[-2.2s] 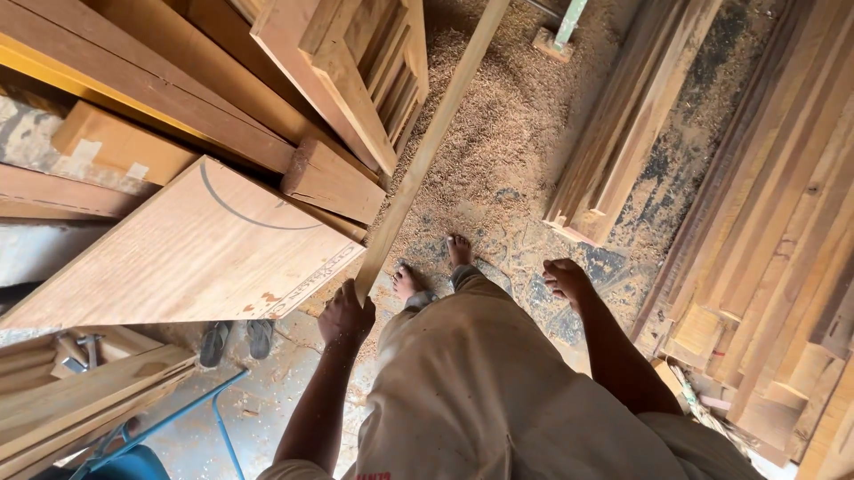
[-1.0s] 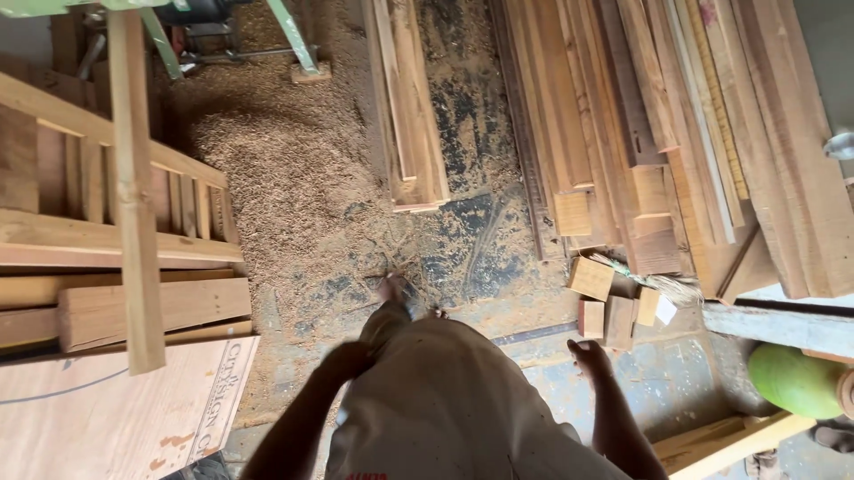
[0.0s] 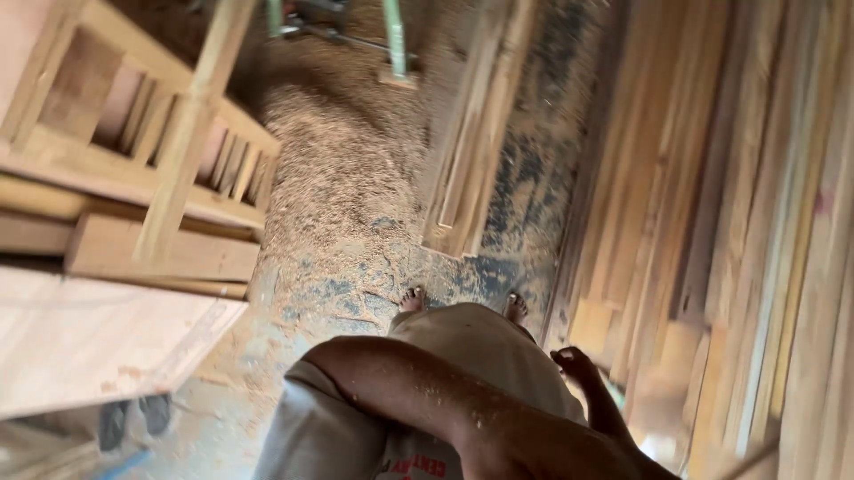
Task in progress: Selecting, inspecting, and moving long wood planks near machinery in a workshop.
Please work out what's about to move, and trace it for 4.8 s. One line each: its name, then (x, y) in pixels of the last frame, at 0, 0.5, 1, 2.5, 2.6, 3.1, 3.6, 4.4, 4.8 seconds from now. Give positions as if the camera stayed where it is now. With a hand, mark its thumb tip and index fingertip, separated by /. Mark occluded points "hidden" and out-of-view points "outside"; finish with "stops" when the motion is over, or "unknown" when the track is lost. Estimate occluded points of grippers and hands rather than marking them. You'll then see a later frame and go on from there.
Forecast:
left hand: outside (533, 289)/(524, 280) (466, 363)/(449, 366) (462, 348)/(447, 340) (464, 349)/(448, 340) (470, 336)/(457, 327) (468, 345)/(453, 334) (469, 343)/(452, 329) (473, 338)/(462, 330)
right hand: (552, 349)/(560, 350) (637, 278)/(642, 277) (608, 275)/(615, 270) (600, 281)/(608, 281) (601, 283)/(608, 283) (602, 285)/(610, 285) (607, 293)/(615, 292) stops

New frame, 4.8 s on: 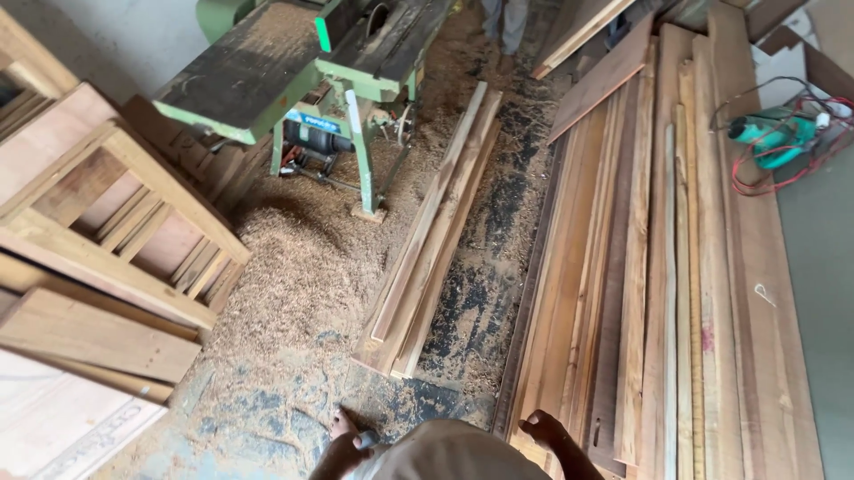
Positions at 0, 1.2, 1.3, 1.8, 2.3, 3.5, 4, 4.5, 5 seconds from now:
left hand: (373, 453)/(366, 445) (421, 272)/(427, 256) (421, 271)/(427, 254) (402, 286)/(442, 279) (427, 320)/(447, 318) (429, 343)/(417, 336) (471, 213)/(459, 212) (497, 160)/(486, 169) (501, 101)/(490, 109)
right hand: (517, 420)/(528, 425) (422, 258)/(406, 243) (427, 259)/(414, 249) (416, 302)/(424, 293) (425, 335)/(434, 319) (555, 361)/(560, 364) (582, 259)/(590, 266) (612, 146)/(617, 150) (588, 77)/(591, 82)

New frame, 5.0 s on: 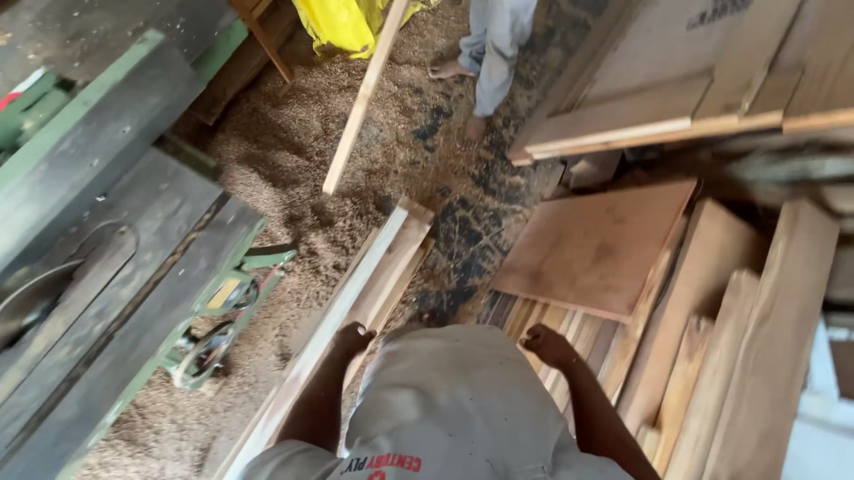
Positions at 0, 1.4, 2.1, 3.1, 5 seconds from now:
left hand: (379, 331)/(365, 328) (464, 296)/(463, 312) (437, 330)/(438, 337) (481, 310)/(486, 309) unknown
right hand: (525, 338)/(532, 331) (426, 141)/(424, 149) (492, 170)/(483, 168) (480, 80)/(475, 78) unknown

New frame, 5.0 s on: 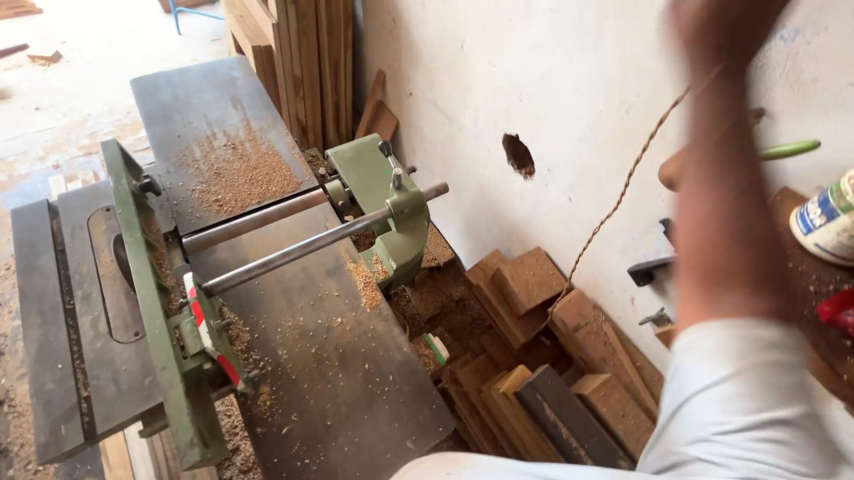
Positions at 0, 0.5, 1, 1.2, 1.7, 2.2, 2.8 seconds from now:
thin reddish-brown wooden stick: (582, 464) (582, 464) (582, 464) (582, 464) (582, 464) (582, 464) outside

